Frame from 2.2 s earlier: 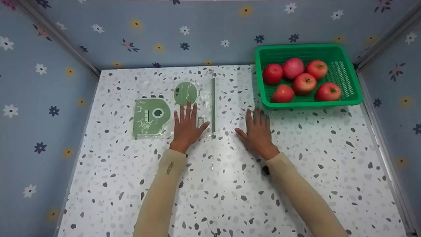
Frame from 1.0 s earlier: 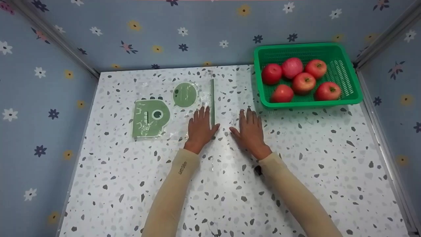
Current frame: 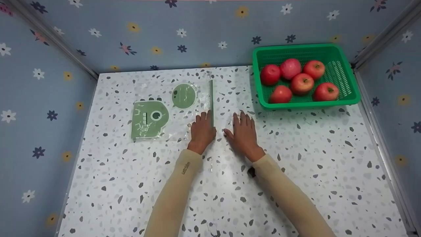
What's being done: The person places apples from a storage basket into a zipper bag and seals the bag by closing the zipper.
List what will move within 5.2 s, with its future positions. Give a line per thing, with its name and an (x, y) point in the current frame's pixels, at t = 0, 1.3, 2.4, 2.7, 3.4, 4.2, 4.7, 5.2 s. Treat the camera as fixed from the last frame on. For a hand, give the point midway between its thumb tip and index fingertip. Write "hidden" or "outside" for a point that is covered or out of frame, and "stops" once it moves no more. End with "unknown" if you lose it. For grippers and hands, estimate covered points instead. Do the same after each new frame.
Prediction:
clear zipper bag with green dinosaur print: (173, 111) (181, 110) (189, 113) (190, 114) (192, 113) stops
left hand: (207, 115) (212, 116) (217, 116) (215, 113) stops
right hand: (225, 119) (221, 116) (224, 116) (224, 118) (228, 119) (232, 117) (236, 112) (245, 108)

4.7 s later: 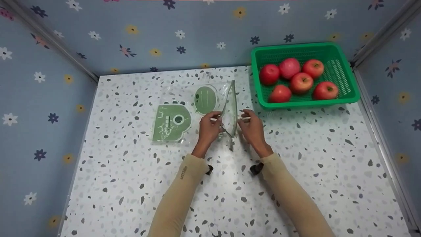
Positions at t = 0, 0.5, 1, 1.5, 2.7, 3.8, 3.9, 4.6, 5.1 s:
right hand: (235, 112) (244, 108) (255, 100) (268, 90) (278, 83) (273, 90) stops

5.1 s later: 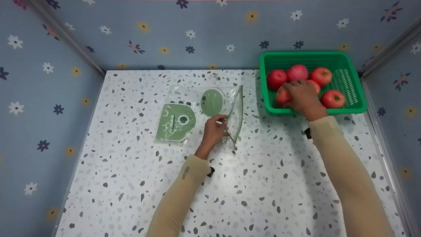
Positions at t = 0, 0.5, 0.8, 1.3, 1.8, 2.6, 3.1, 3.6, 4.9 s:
red apple: (286, 96) (287, 95) (288, 94) (288, 91) (286, 90) (271, 96) (258, 104) (248, 112) (240, 119)
right hand: (279, 93) (281, 92) (282, 91) (283, 89) (281, 88) (266, 94) (253, 102) (244, 111) (235, 118)

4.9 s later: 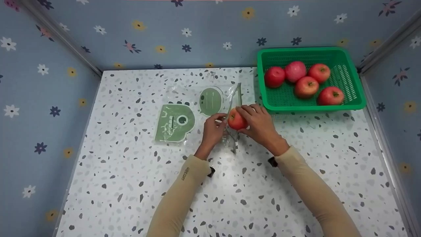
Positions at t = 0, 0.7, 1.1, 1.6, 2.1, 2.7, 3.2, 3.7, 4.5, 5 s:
red apple: (238, 118) (236, 117) (234, 116) (235, 116) (232, 115) (232, 114) (229, 113) stops
right hand: (233, 116) (231, 114) (230, 113) (232, 113) (231, 112) (233, 112) (231, 112) (233, 111) (254, 100) (283, 88)

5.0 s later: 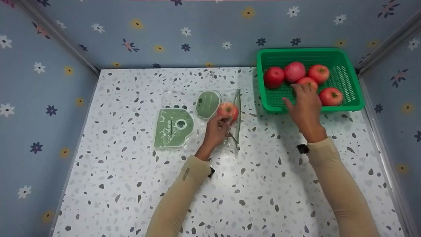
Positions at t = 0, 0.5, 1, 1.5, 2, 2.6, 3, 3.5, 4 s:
right hand: (282, 89) (297, 85) (300, 86) (302, 87) (301, 88) (300, 87) (299, 87) (296, 91) (293, 87)

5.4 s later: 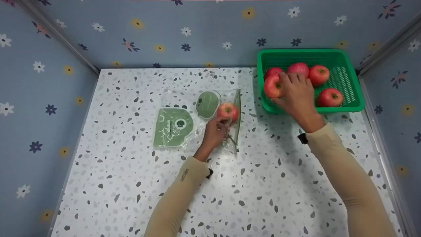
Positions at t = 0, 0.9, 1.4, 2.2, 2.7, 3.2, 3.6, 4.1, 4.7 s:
red apple: (276, 87) (254, 101) (248, 112) (243, 122) (241, 122) (238, 121) (238, 121) (235, 120) (231, 119)
right hand: (272, 84) (250, 98) (243, 109) (240, 120) (235, 120) (232, 118) (232, 118) (232, 117) (229, 116)

